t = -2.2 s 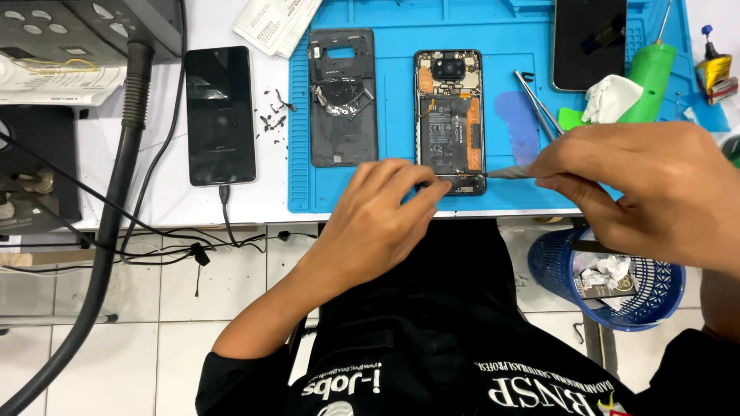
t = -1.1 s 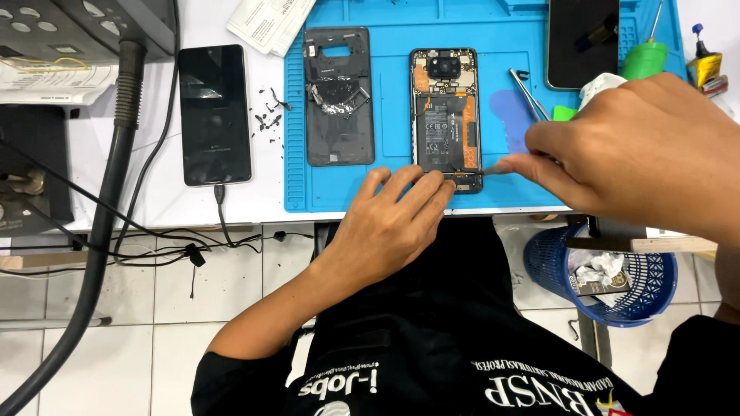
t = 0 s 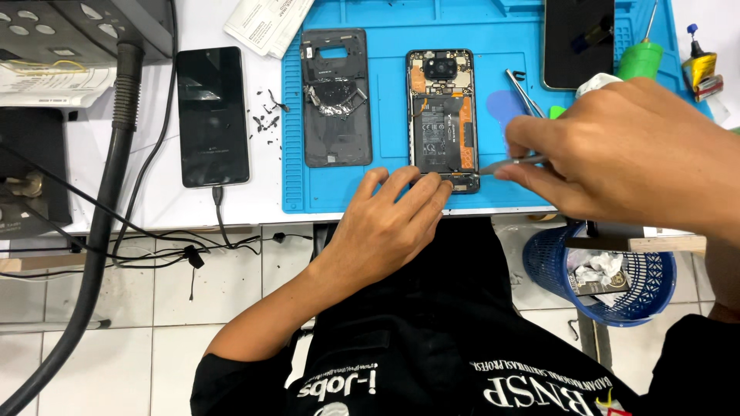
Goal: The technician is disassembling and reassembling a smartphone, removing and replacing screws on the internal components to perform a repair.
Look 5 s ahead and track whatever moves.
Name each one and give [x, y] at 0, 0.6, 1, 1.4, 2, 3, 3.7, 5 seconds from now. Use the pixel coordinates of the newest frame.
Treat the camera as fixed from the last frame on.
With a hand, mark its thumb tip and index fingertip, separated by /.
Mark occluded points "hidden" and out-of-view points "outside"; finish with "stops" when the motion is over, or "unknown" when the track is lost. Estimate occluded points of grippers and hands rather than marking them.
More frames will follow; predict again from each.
silver precision screwdriver: [518, 162] [523, 160] [522, 160] [537, 154] [546, 163] [540, 147] [483, 177] [474, 173]
left hand: [433, 200]/[446, 185] [431, 201]/[445, 185] [433, 200]/[445, 186] [441, 194]/[445, 165] [436, 171]/[441, 178] [421, 175]/[426, 148] [404, 193]/[425, 188] [414, 184]/[425, 188]
right hand: [511, 178]/[535, 149] [513, 177]/[533, 152] [511, 176]/[535, 151] [525, 181]/[526, 150] [544, 197]/[526, 155] [545, 163]/[530, 147] [480, 188]/[553, 176] [463, 183]/[520, 157]

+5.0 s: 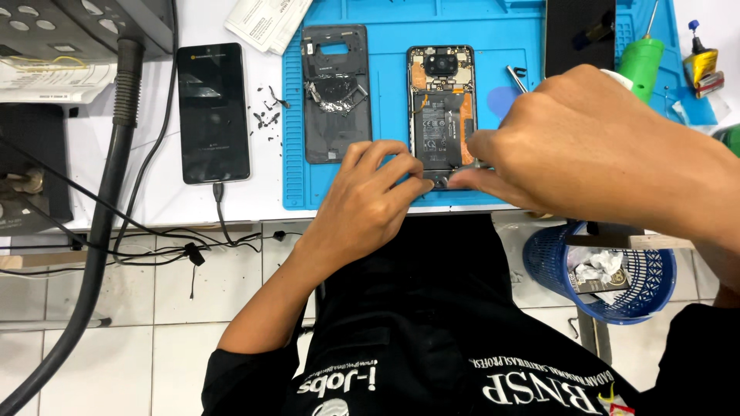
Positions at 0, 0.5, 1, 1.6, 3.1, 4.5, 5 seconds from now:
silver precision screwdriver: [474, 169] [474, 168] [472, 171] [474, 172] [389, 113] [499, 166] [518, 164]
left hand: [414, 179]/[425, 184] [417, 179]/[426, 185] [417, 180]/[428, 185] [418, 180]/[427, 185] [281, 138]/[289, 130] [443, 171]/[430, 170] [418, 151]/[408, 162]
right hand: [464, 178]/[521, 152] [495, 169]/[503, 156] [469, 187]/[512, 158] [481, 185]/[518, 159] [386, 117]/[376, 110] [504, 156]/[493, 170] [533, 150]/[515, 157]

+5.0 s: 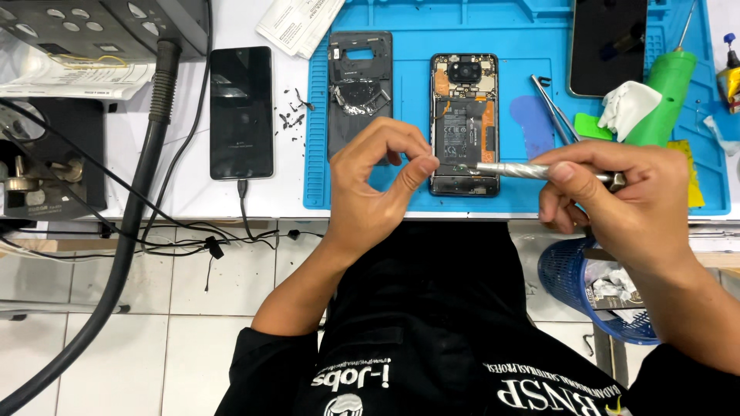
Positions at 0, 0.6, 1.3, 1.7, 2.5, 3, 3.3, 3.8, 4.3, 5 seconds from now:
silver precision screwdriver: [536, 172] [533, 175] [534, 173] [528, 173] [500, 173] [487, 172] [490, 168] [494, 161] [493, 163] [505, 161]
left hand: [437, 156]/[427, 167] [430, 155]/[425, 169] [445, 169]/[438, 161] [442, 200]/[457, 184] [434, 200]/[454, 183] stops
right hand: [552, 159]/[534, 165] [542, 174]/[529, 165] [539, 185]/[536, 162] [559, 179]/[543, 174] [507, 180]/[571, 166] [497, 181]/[524, 168] [552, 172]/[501, 190] [523, 161]/[496, 143] [499, 160]/[577, 156] [502, 202]/[526, 153]

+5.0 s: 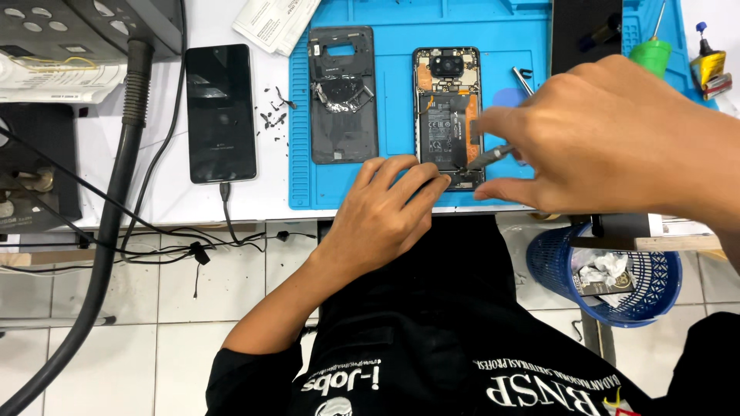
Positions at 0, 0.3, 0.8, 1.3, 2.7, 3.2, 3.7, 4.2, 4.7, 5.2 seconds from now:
silver precision screwdriver: [493, 155] [492, 156] [487, 160] [491, 159] [565, 146] [564, 150] [529, 144] [465, 156] [445, 159] [439, 158]
left hand: [425, 197]/[444, 178] [425, 197]/[444, 178] [425, 197]/[444, 178] [425, 197]/[445, 177] [442, 169]/[442, 173] [440, 169]/[441, 176] [427, 176]/[429, 138] [385, 200]/[415, 186] [394, 187]/[413, 188] [400, 186]/[412, 186]
right hand: [491, 196]/[514, 145] [491, 201]/[497, 136] [488, 167]/[532, 147] [503, 159]/[496, 144] [552, 165]/[549, 138] [547, 173]/[543, 149] [537, 159]/[524, 140] [488, 160]/[479, 157] [452, 166]/[495, 152] [431, 163]/[532, 155]

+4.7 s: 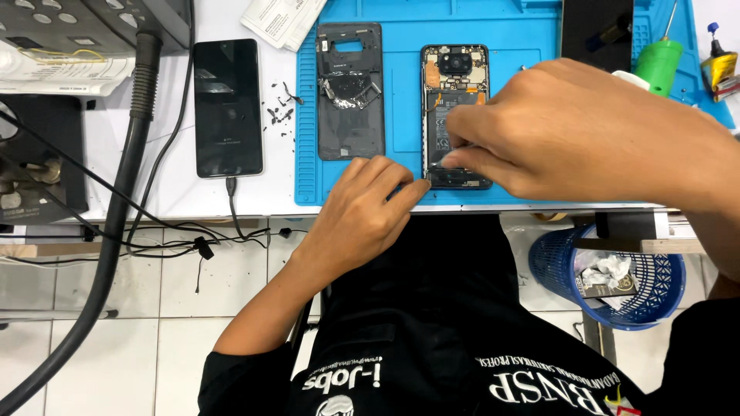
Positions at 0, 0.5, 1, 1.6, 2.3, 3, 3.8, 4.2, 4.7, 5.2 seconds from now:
silver precision screwdriver: [453, 157] [448, 156] [442, 155] [446, 151] [451, 152] [453, 155] [455, 158] [463, 156] [545, 104] [601, 103]
left hand: [401, 185]/[420, 186] [407, 184]/[420, 184] [409, 180]/[421, 184] [410, 180]/[424, 181] [409, 179]/[423, 182] [413, 181]/[425, 183] [412, 181]/[424, 182] [410, 182]/[424, 183] [395, 186]/[422, 179] [350, 111]/[364, 81]
right hand: [460, 164]/[503, 151] [439, 161]/[541, 154] [465, 145]/[489, 139] [451, 187]/[447, 119] [458, 154]/[486, 132] [446, 160]/[530, 148] [478, 155]/[478, 149] [469, 159]/[501, 148] [541, 123]/[538, 96] [605, 123]/[592, 90]

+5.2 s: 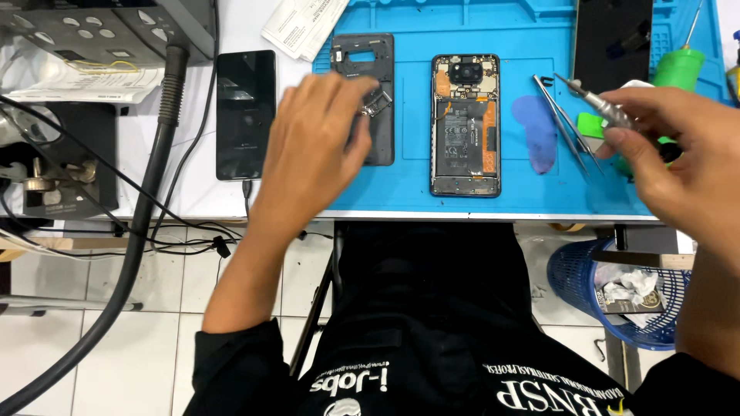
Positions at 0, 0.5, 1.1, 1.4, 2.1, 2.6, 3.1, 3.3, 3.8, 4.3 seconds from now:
silver precision screwdriver: [610, 111] [594, 140] [585, 138] [605, 139] [633, 118] [615, 125] [573, 140] [574, 140] [654, 58] [567, 62]
black motherboard cover with foil flap: [363, 67] [365, 71] [361, 14] [477, 99] [530, 110] [528, 129] [524, 149] [526, 149] [542, 62] [490, 59]
left hand: [358, 118]/[371, 89] [344, 74]/[337, 50] [329, 12]/outside [453, 82]/[461, 60] [466, 116]/[493, 91] [474, 140]/[494, 127] [498, 170]/[520, 154] [497, 170]/[515, 156] [508, 38]/[511, 7] [467, 36]/[465, 32]
right hand: [615, 132]/[601, 98] [595, 154]/[589, 125] [584, 156]/[589, 127] [528, 133]/[546, 91] [563, 111]/[566, 136] [558, 127]/[557, 150] [528, 143]/[532, 170] [528, 143]/[533, 169] [584, 56]/[592, 61] [518, 65]/[523, 45]

